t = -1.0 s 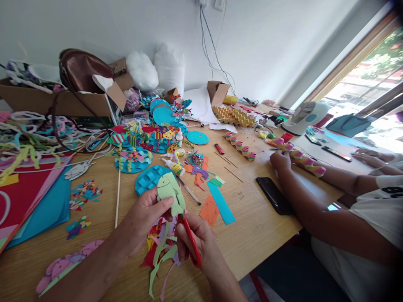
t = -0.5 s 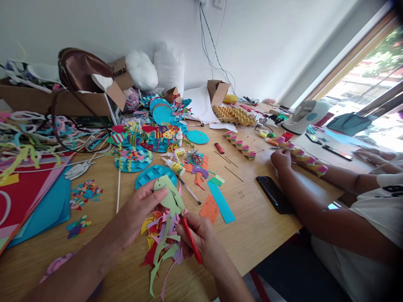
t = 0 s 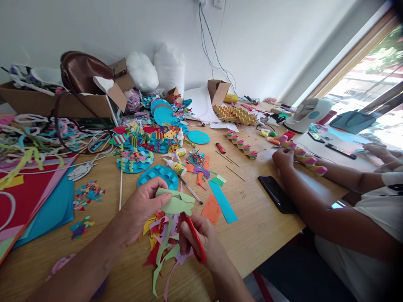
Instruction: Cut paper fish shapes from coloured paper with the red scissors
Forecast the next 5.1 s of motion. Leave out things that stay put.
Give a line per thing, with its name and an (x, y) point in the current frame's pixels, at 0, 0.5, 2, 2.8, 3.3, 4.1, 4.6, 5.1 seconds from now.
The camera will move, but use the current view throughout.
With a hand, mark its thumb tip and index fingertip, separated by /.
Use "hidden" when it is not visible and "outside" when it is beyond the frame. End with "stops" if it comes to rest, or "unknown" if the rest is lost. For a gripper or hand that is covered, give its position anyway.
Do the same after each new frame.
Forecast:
red scissors: (192, 230) (193, 231) (192, 233) (192, 235) (192, 234) (196, 241) stops
light green paper fish: (175, 201) (181, 206) (181, 208) (181, 209) (181, 210) (176, 219) (174, 223) (176, 223)
left hand: (176, 195)/(166, 196) (183, 203)/(175, 207) (183, 202)/(177, 211) (184, 200)/(178, 212) (182, 202)/(176, 213) (183, 210)/(180, 218) (180, 218)/(174, 222) (182, 217)/(180, 225)
right hand: (181, 219)/(181, 237) (182, 219)/(176, 235) (183, 222)/(175, 239) (183, 224)/(176, 242) (183, 224)/(176, 242) (184, 232)/(184, 251) (185, 237)/(187, 251) (186, 236)/(186, 249)

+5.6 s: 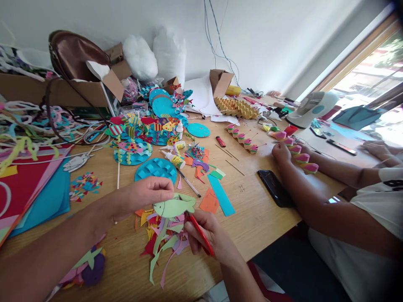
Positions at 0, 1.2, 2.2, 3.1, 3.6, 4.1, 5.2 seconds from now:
red scissors: (198, 229) (189, 227) stops
light green paper fish: (174, 206) (170, 196) (166, 200) (168, 202) stops
right hand: (184, 221)/(188, 238) (177, 213)/(177, 231) (175, 219)/(180, 237) (177, 221)/(182, 236) (177, 221)/(180, 235) (179, 223)/(179, 237) (176, 219)/(183, 236)

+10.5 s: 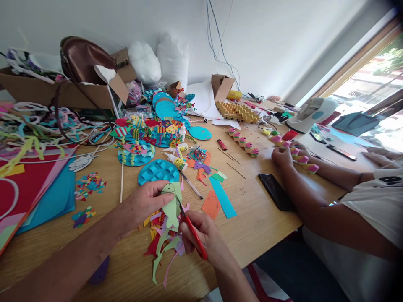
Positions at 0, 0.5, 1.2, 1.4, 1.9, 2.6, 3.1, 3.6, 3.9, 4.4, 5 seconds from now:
light green paper fish: (171, 204) (171, 206) (175, 207) (174, 206) (174, 207) (175, 211) (173, 214) (172, 218) (171, 220) stops
left hand: (182, 197)/(175, 201) (182, 196)/(175, 200) (185, 198)/(179, 202) (184, 198)/(180, 202) (184, 198)/(180, 202) (183, 197)/(179, 203) (182, 200)/(176, 206) (182, 204)/(177, 210) stops

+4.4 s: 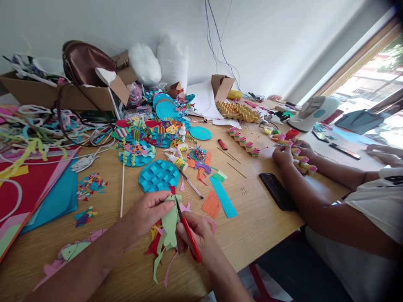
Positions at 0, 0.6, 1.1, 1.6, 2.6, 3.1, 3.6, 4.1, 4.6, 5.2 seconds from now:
red scissors: (187, 228) (187, 228) (187, 228) (187, 230) (186, 235) (186, 238) (188, 236) (189, 234) (188, 234) (191, 219)
light green paper fish: (169, 221) (170, 220) (167, 222) (165, 225) (154, 235) (146, 237) (150, 234) (151, 233) (148, 233) (161, 216)
left hand: (179, 203)/(176, 212) (181, 202)/(176, 210) (182, 204)/(173, 213) (178, 203)/(174, 215) (174, 215)/(173, 227) (169, 220)/(167, 228) (174, 220)/(176, 229) (174, 218)/(174, 230) (171, 219)/(168, 224) (175, 196)/(169, 201)
right hand: (172, 223)/(179, 238) (172, 220)/(178, 236) (172, 222)/(178, 237) (171, 225)/(177, 240) (173, 233)/(184, 248) (173, 240)/(189, 250) (179, 238)/(185, 251) (178, 236)/(184, 250) (174, 234)/(187, 248) (180, 213)/(179, 223)

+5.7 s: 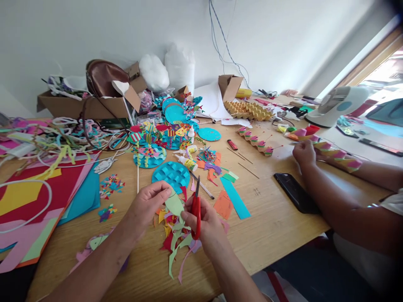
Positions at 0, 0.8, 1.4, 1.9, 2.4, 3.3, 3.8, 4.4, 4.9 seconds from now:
red scissors: (196, 209) (189, 194) (224, 188) (255, 206) (238, 197) (234, 210) (235, 209) (234, 190) (213, 182)
light green paper fish: (174, 203) (132, 229) (104, 247) stops
orange paper piece with fish outline: (224, 205) (224, 205) (224, 205) (224, 205) (224, 205) (224, 205) (224, 202) (211, 194) (188, 199)
right hand: (178, 213)/(185, 207) (170, 201)/(180, 196) (207, 189)/(213, 188) (247, 214)/(249, 211) (235, 204)/(236, 201) (229, 213)/(231, 214) (229, 209)/(231, 213) (223, 188)/(222, 190) (196, 189)/(201, 184)

